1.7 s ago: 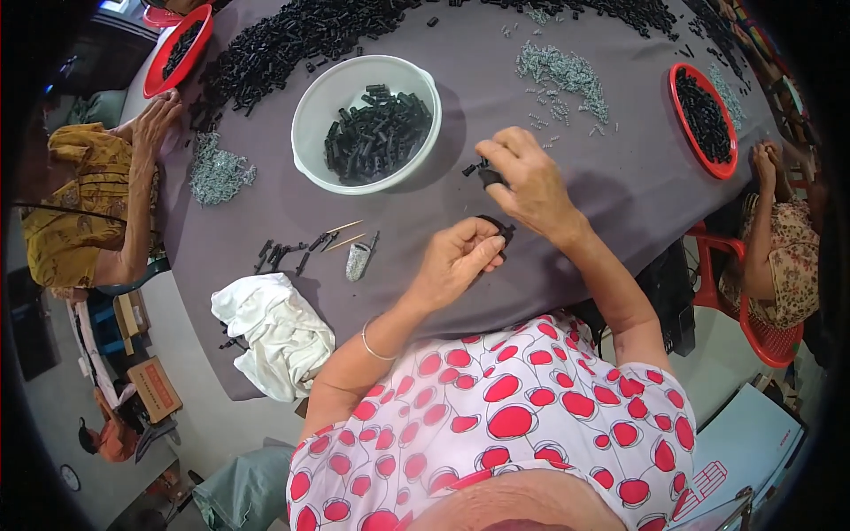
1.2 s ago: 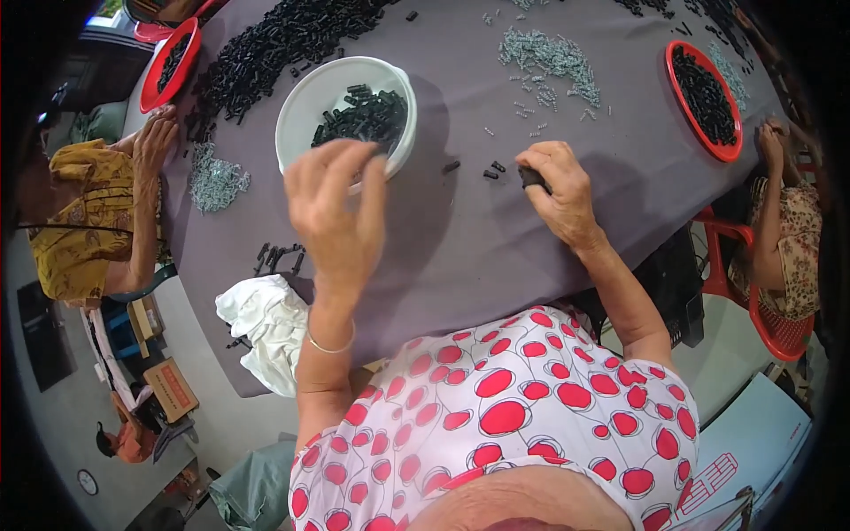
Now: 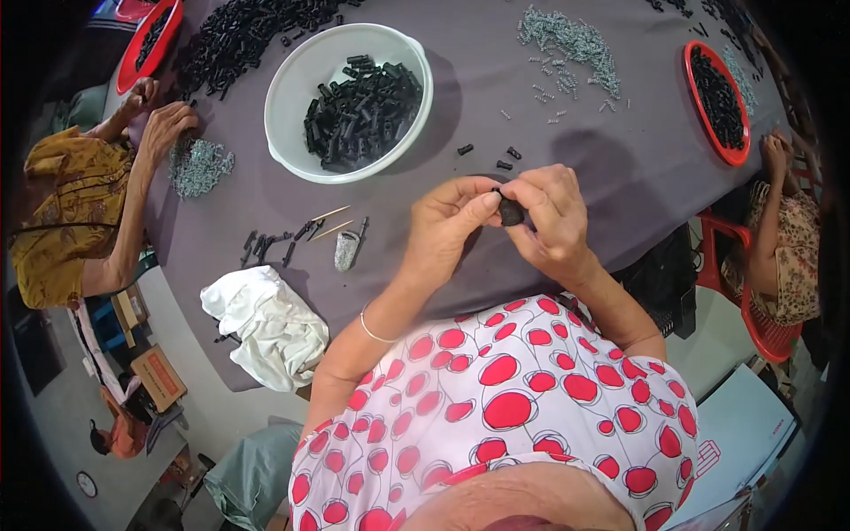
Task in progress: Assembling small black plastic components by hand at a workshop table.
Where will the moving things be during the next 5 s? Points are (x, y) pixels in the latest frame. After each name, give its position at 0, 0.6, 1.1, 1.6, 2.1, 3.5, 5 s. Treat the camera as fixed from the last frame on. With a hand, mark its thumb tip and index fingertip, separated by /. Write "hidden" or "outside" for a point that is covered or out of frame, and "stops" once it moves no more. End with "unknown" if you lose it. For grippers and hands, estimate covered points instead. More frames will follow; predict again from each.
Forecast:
small black plastic tube: (497, 194) (487, 200) (501, 206) (486, 183) (499, 193) (513, 234) (526, 238)
bunch of small grey pins: (568, 45) (568, 45) (568, 45) (568, 45) (568, 45) (566, 39) (576, 64)
left hand: (483, 196)/(491, 184) (470, 192)/(488, 186) (493, 210)/(501, 200) (473, 186)/(483, 179) (488, 198)/(495, 183) (501, 237)/(507, 236) (514, 242)/(523, 239)
right hand: (513, 212)/(512, 189) (540, 189)/(535, 162) (523, 135)/(518, 117) (533, 183)/(525, 161) (527, 217)/(514, 190) (566, 97)/(576, 56) outside

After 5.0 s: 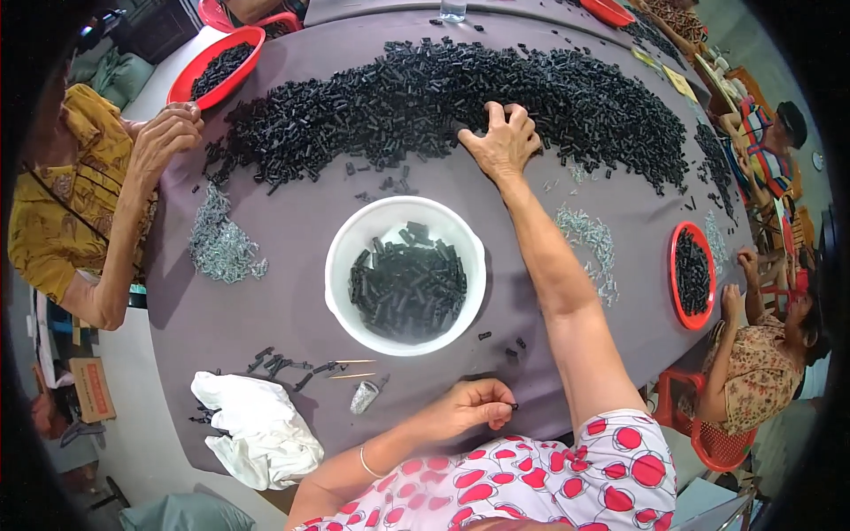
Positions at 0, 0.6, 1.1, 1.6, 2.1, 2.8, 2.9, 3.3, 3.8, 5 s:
small black plastic tube: (514, 406) (514, 399) (514, 401) (514, 409) (507, 416) (508, 412) (509, 413) (514, 419) (509, 411) (509, 384)
handful of black plastic tubes: (505, 119) (505, 193) (499, 290) (491, 304) (491, 310) (497, 314) (497, 314) (492, 308) (497, 313) (497, 313)
left hand: (505, 409)/(511, 406) (505, 402)/(510, 400) (506, 401)/(510, 398) (505, 411)/(508, 407) (499, 419)/(502, 413) (501, 415)/(503, 411) (503, 416)/(505, 412) (508, 422)/(508, 418) (501, 414)/(503, 410) (503, 391)/(506, 388)
right hand: (472, 131)/(490, 108) (482, 213)/(480, 198) (509, 326)/(499, 288) (507, 363)/(495, 328) (519, 350)/(504, 312) (538, 361)/(537, 335) (524, 368)/(521, 343) (511, 372)/(499, 348) (562, 341)/(562, 326) (555, 359)/(546, 336)

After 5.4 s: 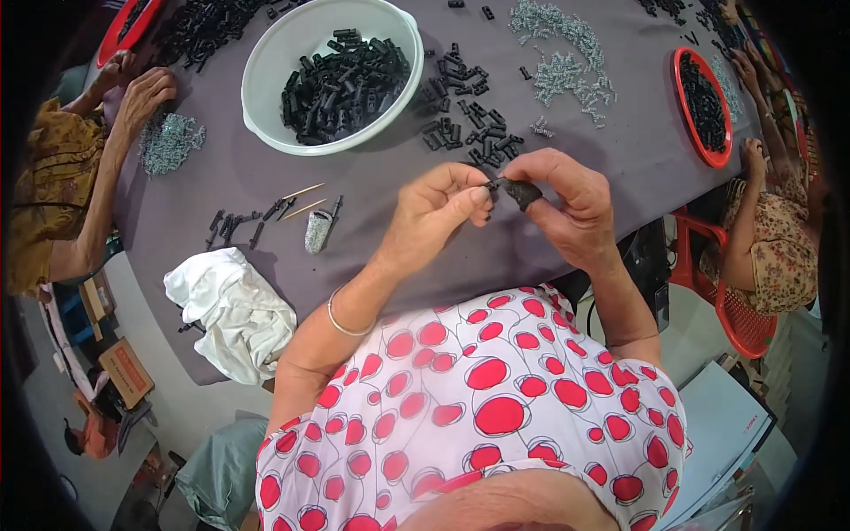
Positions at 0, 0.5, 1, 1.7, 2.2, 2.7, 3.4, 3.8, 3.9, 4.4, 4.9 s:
left hand: (477, 193)/(487, 186) (480, 196)/(485, 187) (478, 193)/(480, 190) (470, 182)/(481, 179) (471, 182)/(487, 182) (468, 183)/(479, 184) (458, 181)/(471, 184) (459, 176)/(467, 173) (462, 185)/(469, 193) (477, 198)/(473, 182) (482, 215)/(483, 191)
right hand: (532, 204)/(514, 176) (529, 203)/(514, 178) (521, 200)/(508, 176) (502, 210)/(494, 167) (489, 212)/(489, 166) (479, 218)/(486, 162) (470, 215)/(488, 176) (474, 200)/(495, 181) (465, 207)/(489, 180) (492, 215)/(515, 148) (547, 151)/(552, 127)

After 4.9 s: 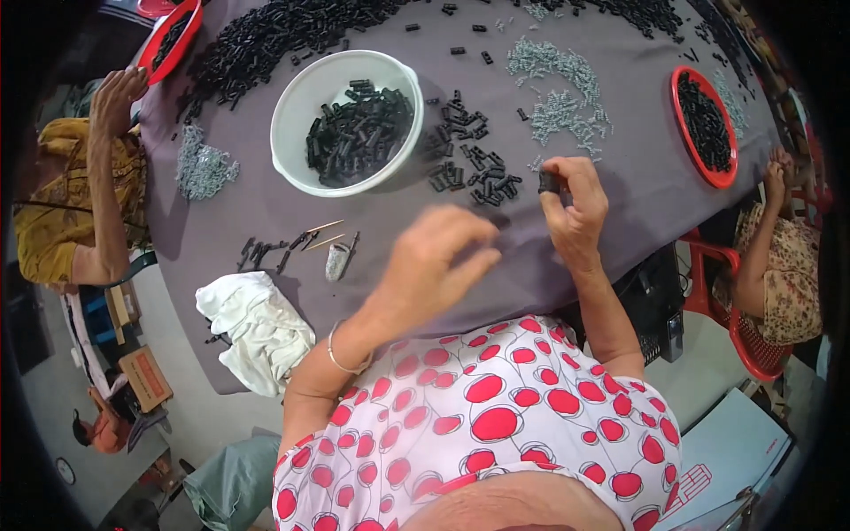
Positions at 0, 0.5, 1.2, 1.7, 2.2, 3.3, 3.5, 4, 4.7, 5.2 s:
small black plastic tube: hidden hidden hidden (471, 212) (479, 232) (485, 254) (485, 253) (484, 237) (490, 237) (496, 255)
left hand: (480, 251)/(481, 230) (495, 252)/(497, 239) (492, 246)/(495, 236) (456, 214)/(468, 204) (461, 224)/(479, 228) (474, 255)/(481, 254) (473, 257)/(482, 251) (471, 239)/(480, 232) (481, 240)/(490, 234) (482, 257)/(493, 255)
right hand: (547, 189)/(549, 165) (518, 164)/(513, 151) (511, 177)/(509, 160) (485, 236)/(482, 214) (510, 246)/(486, 222) (562, 188)/(557, 173) (563, 195)/(558, 177) (550, 226)/(543, 202) (524, 255)/(510, 232) (549, 198)/(541, 176)

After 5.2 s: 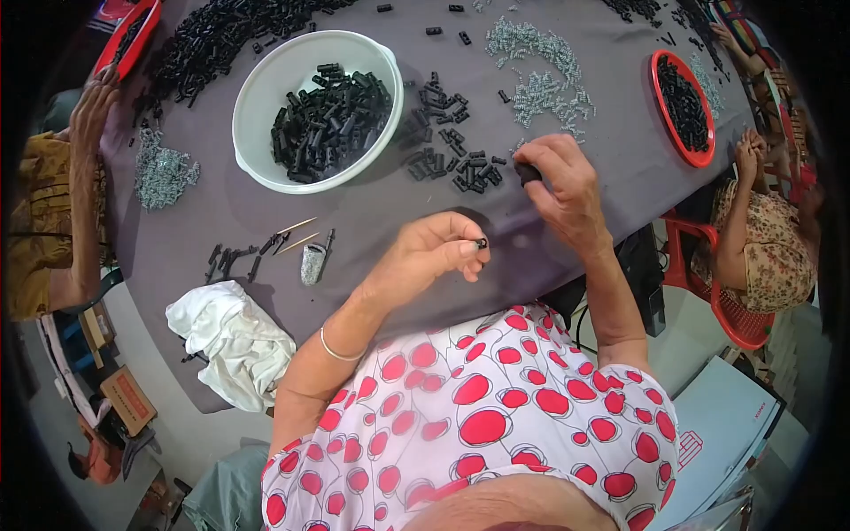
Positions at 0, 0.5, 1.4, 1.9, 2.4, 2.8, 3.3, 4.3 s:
small black plastic tube: (482, 243) (476, 230) (465, 208) (464, 211) (467, 212) (459, 212) (452, 209) (453, 204)
right hand: (532, 180)/(524, 158) (511, 173)/(492, 147) (508, 214)/(493, 190) (504, 222)/(488, 201) (497, 219)/(487, 200) (491, 223)/(481, 199) (485, 218)/(474, 196) (474, 232)/(460, 196)

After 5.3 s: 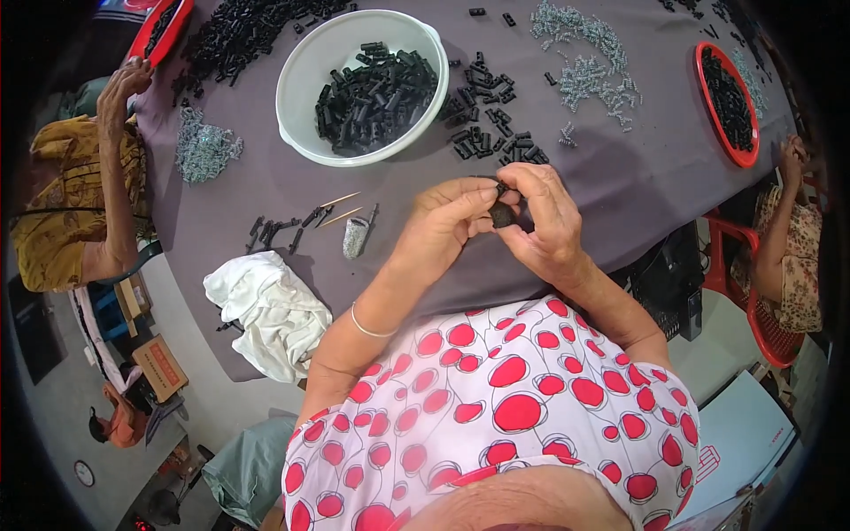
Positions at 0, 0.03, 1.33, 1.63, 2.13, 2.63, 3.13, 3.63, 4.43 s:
left hand: (482, 191)/(501, 187) (482, 191)/(501, 187) (477, 190)/(496, 195) (480, 192)/(500, 199) (481, 204)/(493, 210) (483, 213)/(487, 217) (474, 205)/(483, 211) (482, 204)/(496, 213) (496, 205)/(507, 214)
right hand: (508, 214)/(508, 174) (508, 214)/(507, 173) (504, 218)/(511, 184) (505, 215)/(514, 186) (497, 227)/(517, 210) (482, 233)/(501, 208) (480, 229)/(495, 205) (491, 225)/(516, 203) (523, 200)/(533, 159)

